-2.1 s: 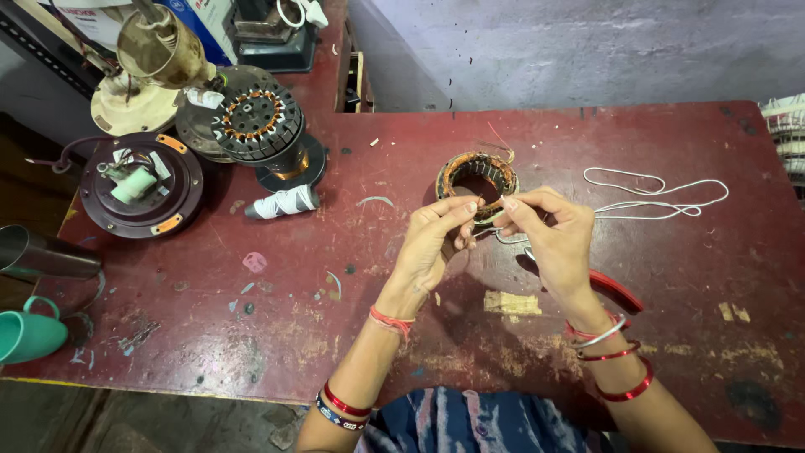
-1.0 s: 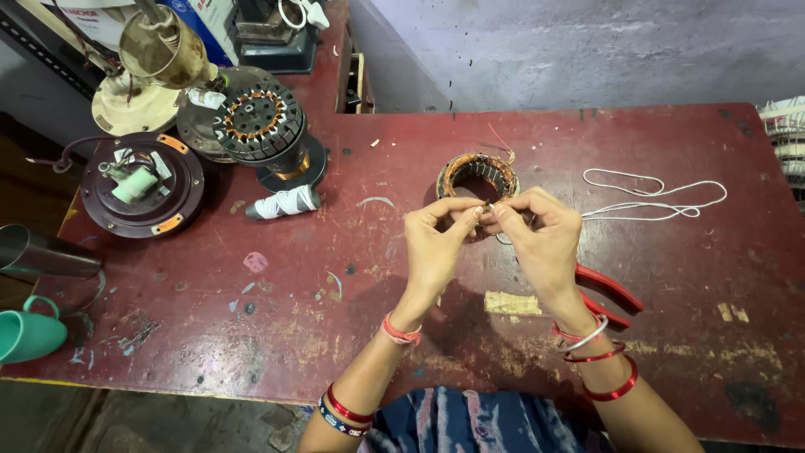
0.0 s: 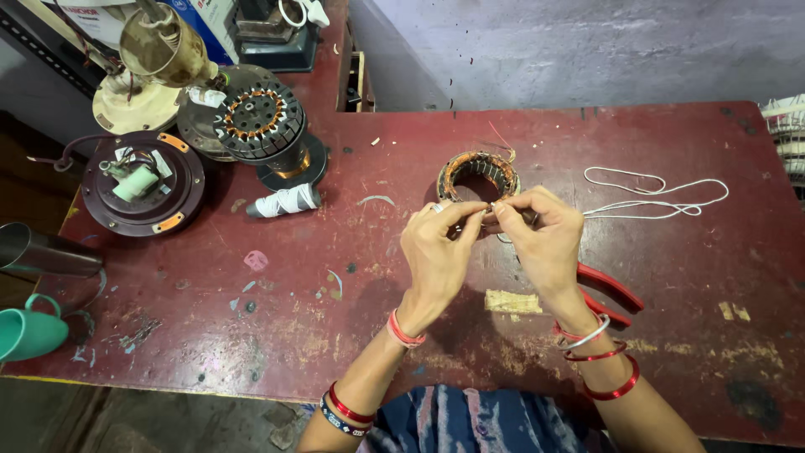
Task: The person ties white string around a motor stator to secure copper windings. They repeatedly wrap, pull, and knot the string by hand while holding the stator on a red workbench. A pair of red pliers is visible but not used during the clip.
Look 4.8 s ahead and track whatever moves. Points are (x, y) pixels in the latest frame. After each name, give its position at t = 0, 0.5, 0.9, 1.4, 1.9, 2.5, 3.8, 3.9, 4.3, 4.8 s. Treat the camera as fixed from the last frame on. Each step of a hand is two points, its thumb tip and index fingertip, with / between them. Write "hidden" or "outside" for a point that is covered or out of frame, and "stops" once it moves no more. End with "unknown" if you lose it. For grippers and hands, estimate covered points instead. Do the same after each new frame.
left hand: (479, 214)/(480, 206) (482, 214)/(483, 207) (486, 220)/(487, 211) (482, 234)/(488, 221) (488, 216)/(494, 217) (490, 226)/(491, 221) (493, 227)/(498, 225) (495, 228)/(496, 228) (489, 218)/(493, 219) (481, 221)/(484, 224)
right hand: (501, 207)/(497, 207) (499, 206)/(492, 199) (503, 201)/(494, 205) (504, 205)/(497, 210) (509, 206)/(502, 207) (522, 197)/(511, 208) (495, 250)/(502, 196) (492, 239)/(502, 189) (501, 226)/(502, 211) (504, 221)/(505, 211)

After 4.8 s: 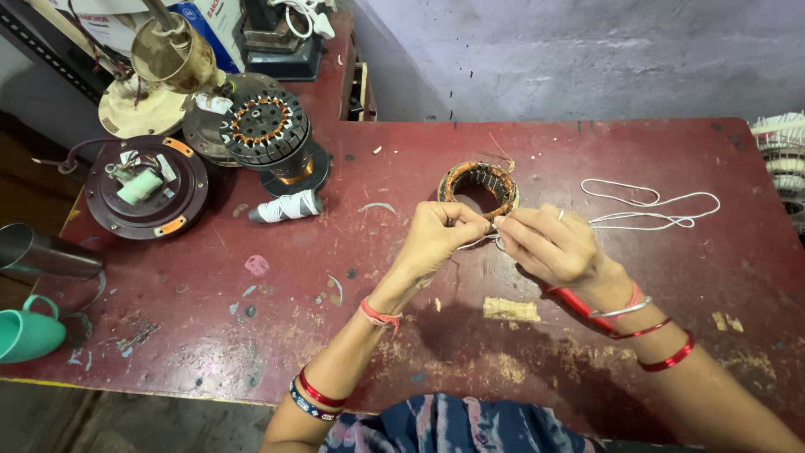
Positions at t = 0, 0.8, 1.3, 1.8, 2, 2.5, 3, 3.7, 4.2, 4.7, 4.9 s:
left hand: (482, 227)/(484, 230) (483, 229)/(485, 233) (483, 227)/(487, 232) (482, 216)/(485, 220) (483, 202)/(485, 205) (479, 197)/(482, 201) (488, 208)/(484, 215) (489, 240)/(489, 235) (473, 205)/(474, 209) (478, 213)/(479, 220) (480, 218)/(480, 225)
right hand: (504, 226)/(505, 217) (500, 225)/(498, 219) (515, 237)/(520, 204) (499, 225)/(498, 210) (499, 205)/(499, 195) (502, 203)/(501, 192) (521, 205)/(511, 200) (501, 218)/(504, 228) (496, 216)/(504, 188) (502, 211)/(495, 206) (504, 213)/(500, 210)

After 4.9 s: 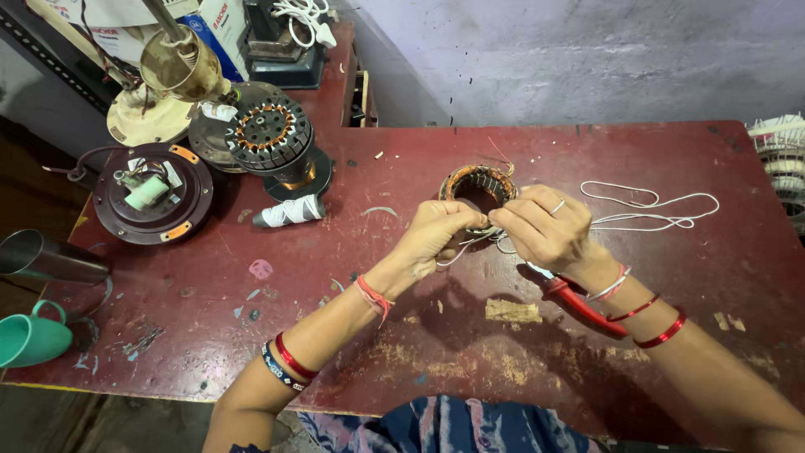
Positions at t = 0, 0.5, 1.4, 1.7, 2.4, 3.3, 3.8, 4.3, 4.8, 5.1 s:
left hand: (479, 219)/(479, 225) (482, 232)/(479, 232) (473, 217)/(475, 221) (475, 233)/(474, 230) (514, 212)/(495, 210) (469, 225)/(469, 221) (465, 219)/(489, 198) (494, 233)/(501, 221) (463, 238)/(474, 195) (471, 235)/(479, 194)
right hand: (503, 213)/(499, 210) (500, 221)/(497, 234) (486, 222)/(488, 216) (497, 222)/(495, 238) (608, 203)/(598, 212) (586, 207)/(576, 216) (581, 207)/(572, 218) (586, 206)/(577, 215) (534, 241)/(535, 241) (515, 261)/(526, 269)

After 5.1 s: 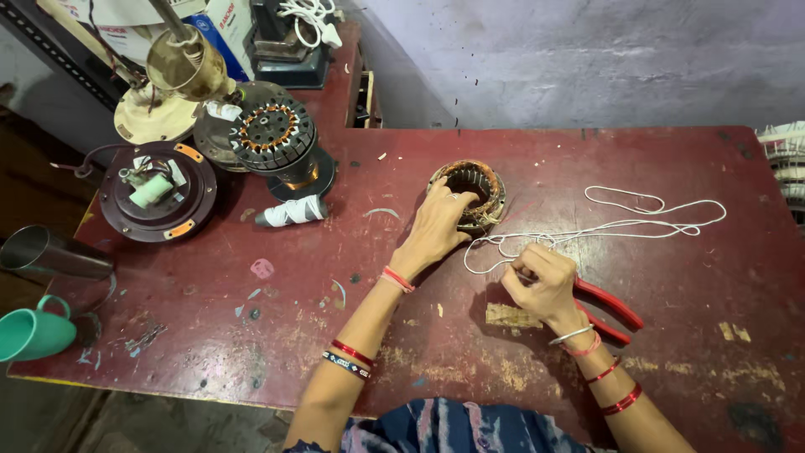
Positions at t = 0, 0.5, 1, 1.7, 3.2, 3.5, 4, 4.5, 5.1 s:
long white string: (616, 224) (614, 221) (613, 224) (616, 225) (591, 219) (613, 222) (606, 223) (570, 228) (585, 188)
left hand: (468, 236)/(476, 196) (442, 223)/(471, 189) (468, 201)/(469, 175) (464, 185)/(471, 160) (486, 233)/(481, 249) (489, 231)/(492, 232) (477, 240)/(478, 247) (403, 233)/(402, 238) (402, 193)/(410, 204)
right hand: (510, 263)/(521, 271) (507, 268)/(517, 275) (479, 242)/(488, 246) (470, 241)/(481, 232) (734, 157)/(719, 163) (524, 196)/(525, 188) (493, 201)/(498, 197) (595, 166)/(588, 175) (733, 138)/(737, 129)

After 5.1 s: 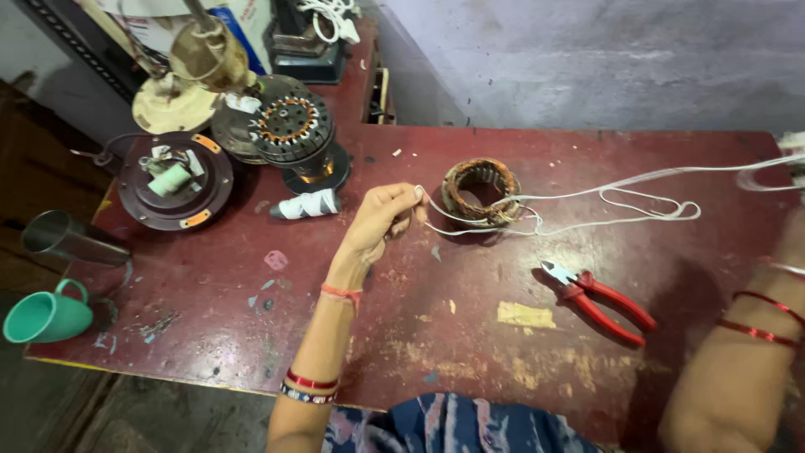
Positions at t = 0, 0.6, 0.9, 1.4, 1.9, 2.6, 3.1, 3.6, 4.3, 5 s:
long white string: (601, 191) (610, 209) (564, 171) (562, 186) (566, 157) (621, 164) (544, 155) (542, 174) (595, 188) (525, 165)
left hand: (417, 192)/(425, 203) (462, 179)/(470, 189) (461, 195)/(465, 200) (462, 190)/(467, 191) (464, 192)/(469, 191) (451, 198)/(456, 195) (465, 200)/(471, 197) (459, 201)/(466, 196) (458, 198)/(465, 194) (465, 207)/(469, 204)
right hand: (755, 144)/(759, 135) (504, 205)/(501, 197) (597, 136)/(594, 136) (617, 159)/(620, 146) (511, 198)/(505, 196) unknown

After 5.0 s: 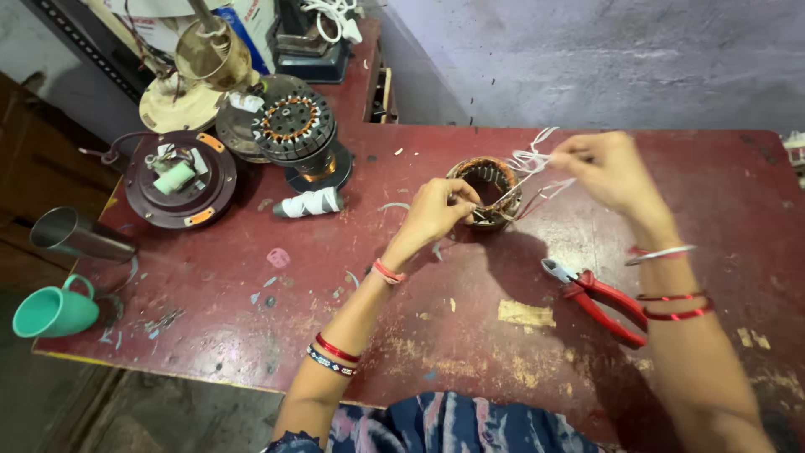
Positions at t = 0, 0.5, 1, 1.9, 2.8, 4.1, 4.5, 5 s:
long white string: (531, 164) (619, 163) (636, 182) (590, 220) (594, 221) (584, 222) (572, 185) (576, 217)
left hand: (470, 205)/(474, 202) (477, 210)/(483, 210) (480, 214)/(484, 211) (508, 194)/(508, 185) (495, 203)/(496, 199) (495, 207)/(492, 203) (491, 196)/(491, 198) (491, 205)/(489, 198)
right hand: (555, 160)/(553, 157) (732, 166)/(727, 163) unknown

